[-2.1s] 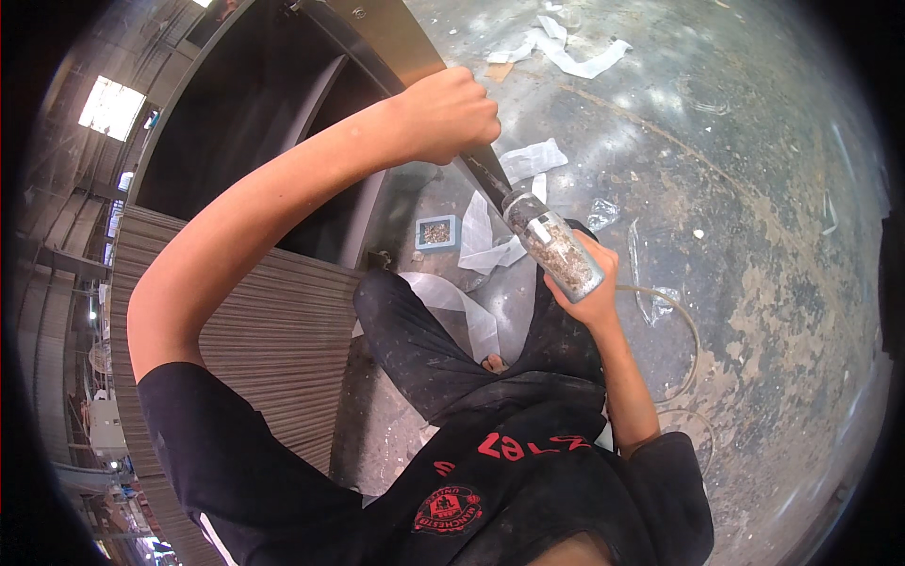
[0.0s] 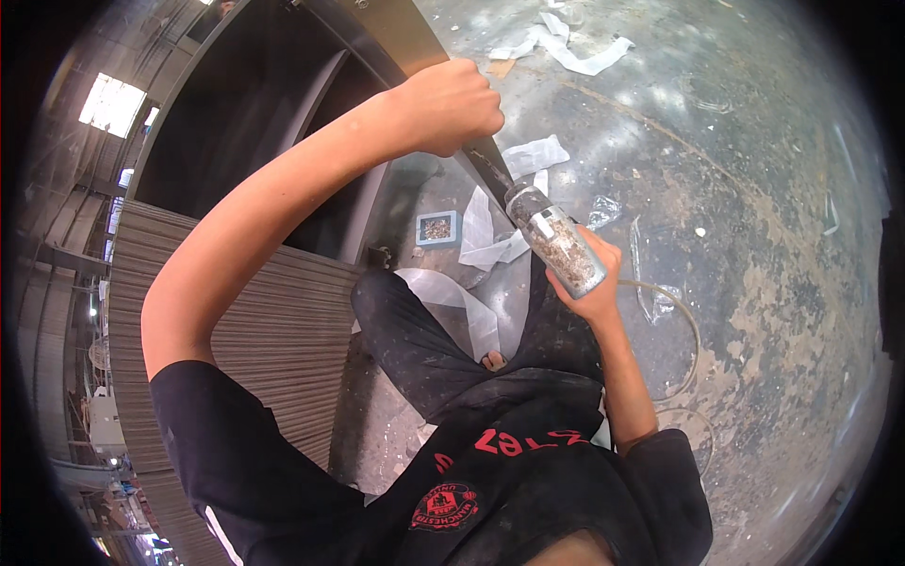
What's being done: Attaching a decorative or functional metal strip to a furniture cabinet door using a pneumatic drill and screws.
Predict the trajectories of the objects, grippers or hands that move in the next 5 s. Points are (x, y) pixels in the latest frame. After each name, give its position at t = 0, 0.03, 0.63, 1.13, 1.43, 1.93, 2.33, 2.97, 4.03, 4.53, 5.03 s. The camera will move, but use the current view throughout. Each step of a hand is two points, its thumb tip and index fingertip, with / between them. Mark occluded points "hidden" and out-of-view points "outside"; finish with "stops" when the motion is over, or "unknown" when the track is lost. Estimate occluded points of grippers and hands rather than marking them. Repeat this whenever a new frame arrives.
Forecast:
cabinet door with gold metal edge strip: (400, 51) (400, 51) (402, 52) (401, 49) (402, 50) (405, 57) (403, 55) (409, 61) (418, 63) (409, 59) (410, 61)
left hand: (454, 124)/(461, 119) (453, 124)/(461, 118) (454, 122)/(460, 118) (456, 123)/(462, 119) (456, 125)/(467, 122) (474, 159)/(473, 160) (475, 158)/(473, 156) (470, 152)/(474, 151) (469, 155)/(482, 150) (471, 148)/(482, 147) (472, 151)/(474, 151)

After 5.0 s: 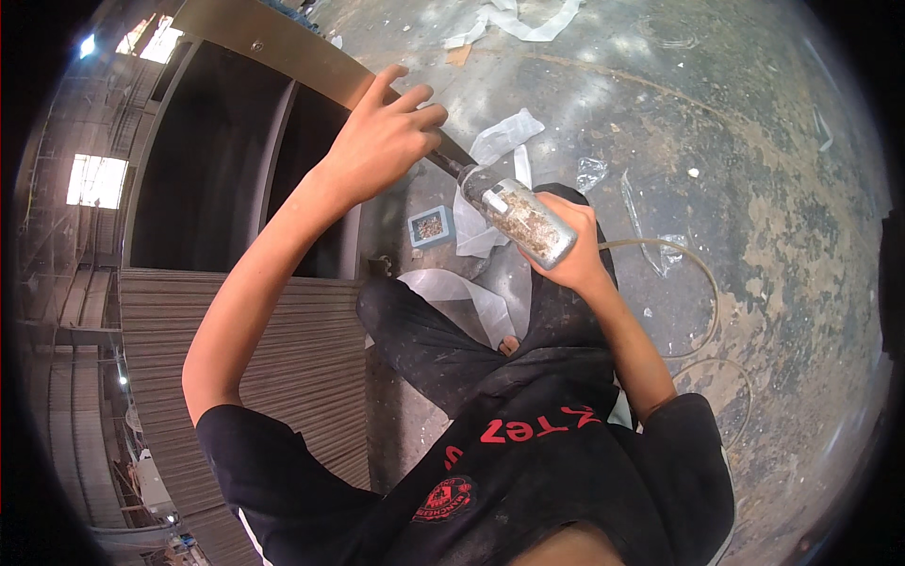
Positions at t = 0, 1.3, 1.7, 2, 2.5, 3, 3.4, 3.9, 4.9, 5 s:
cabinet door with gold metal edge strip: (334, 76) (331, 76) (330, 77) (330, 76) (328, 77) (324, 76) (320, 73) (317, 69) (326, 80) (325, 80)
left hand: (417, 144)/(420, 143) (415, 143)/(421, 141) (414, 141)/(419, 142) (416, 141)/(418, 142) (416, 142)/(419, 141) (401, 130)/(420, 120) (394, 124)/(406, 117) (396, 123)/(406, 110) (420, 143)/(420, 138) (421, 143)/(419, 137)

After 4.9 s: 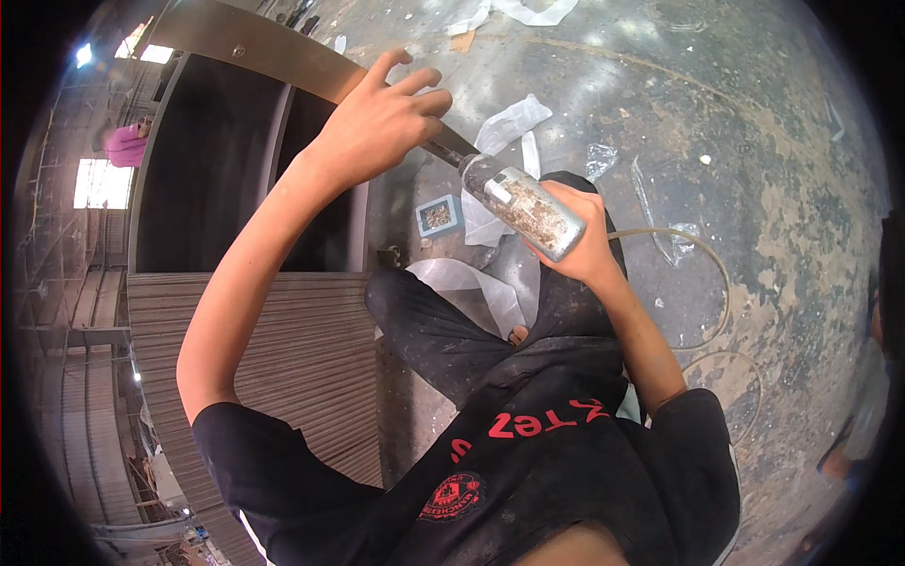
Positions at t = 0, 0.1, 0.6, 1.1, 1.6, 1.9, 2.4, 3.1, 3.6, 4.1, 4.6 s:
silver pneumatic drill: (522, 205) (523, 205) (522, 208) (507, 212) (500, 217) (530, 204) (526, 203) (522, 201) (533, 199) (541, 207) (557, 224)
cabinet door with gold metal edge strip: (322, 75) (322, 74) (321, 75) (310, 79) (306, 89) (319, 57) (314, 61) (312, 63) (372, 109) stops
left hand: (421, 135)/(421, 130) (422, 135)/(420, 129) (422, 138)/(426, 129) (420, 139)/(422, 131) (413, 138)/(425, 126) (389, 104)/(401, 94) (389, 112)/(405, 92) (401, 115)/(417, 103) (443, 160)/(466, 152) (437, 153)/(458, 142) (449, 158)/(469, 154)
right hand: (527, 231)/(530, 198) (527, 232)/(530, 197) (525, 236)/(529, 198) (512, 247)/(523, 193) (512, 241)/(519, 201) (531, 233)/(529, 198) (529, 235)/(529, 196) (528, 228)/(528, 194) (530, 234)/(529, 200) (540, 249)/(539, 216) (554, 254)/(553, 228)

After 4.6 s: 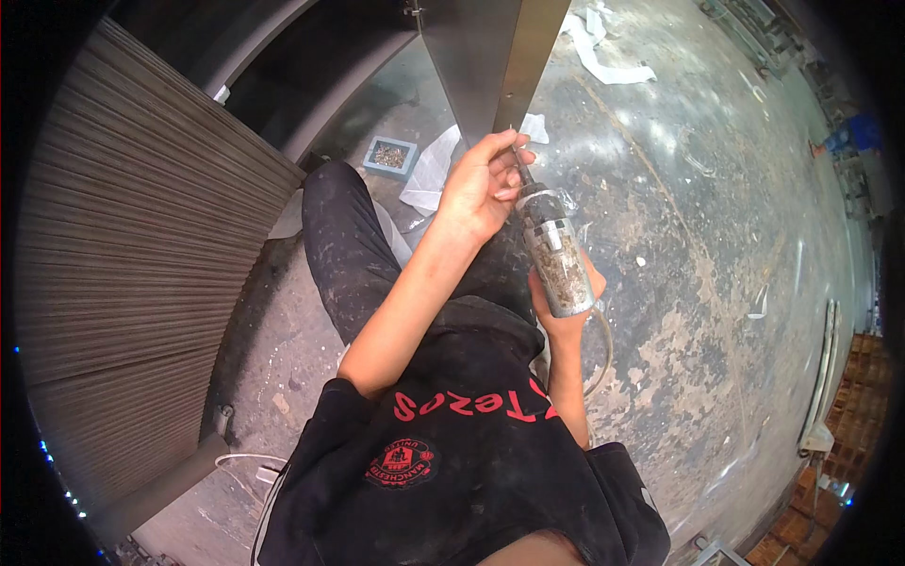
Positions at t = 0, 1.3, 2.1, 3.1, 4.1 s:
silver pneumatic drill: (553, 249) (549, 219) (554, 218) (566, 218) (571, 221)
cabinet door with gold metal edge strip: (488, 54) (488, 54) (488, 54) (497, 41) (498, 38)
left hand: (509, 131)/(521, 140) (507, 103)/(515, 113) (498, 108)/(521, 121) (496, 99)/(531, 81) (492, 101)/(548, 86)
right hand: (532, 270)/(548, 249) (531, 245)/(554, 218) (534, 244)/(556, 212) (541, 241)/(560, 221) (544, 248)/(561, 222)

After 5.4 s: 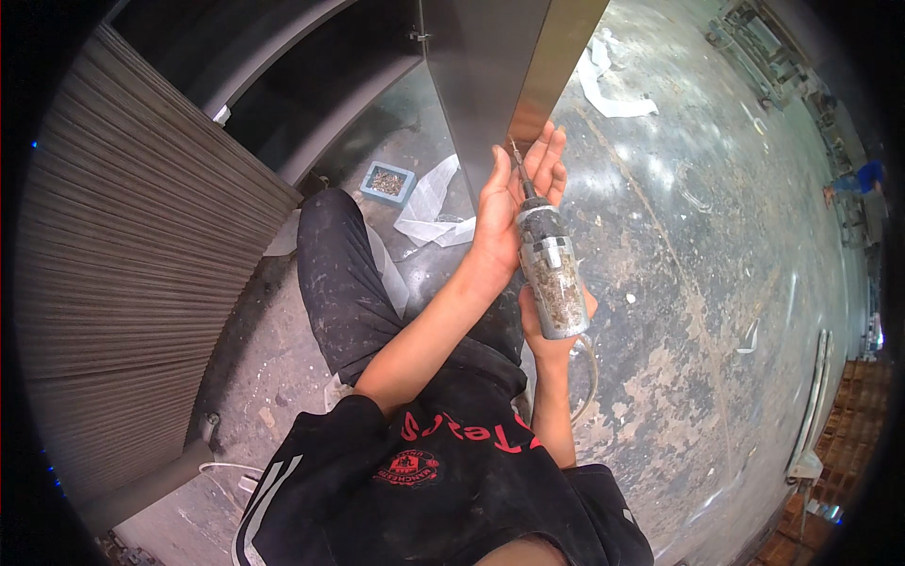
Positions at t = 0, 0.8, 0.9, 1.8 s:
silver pneumatic drill: (550, 267) (552, 263) (552, 263) (548, 248)
left hand: (495, 146)/(538, 129) (494, 149)/(536, 133) (494, 150)/(536, 133) (496, 145)/(542, 151)
right hand: (522, 289)/(539, 269) (525, 286)/(542, 264) (525, 286)/(543, 264) (523, 272)/(539, 250)

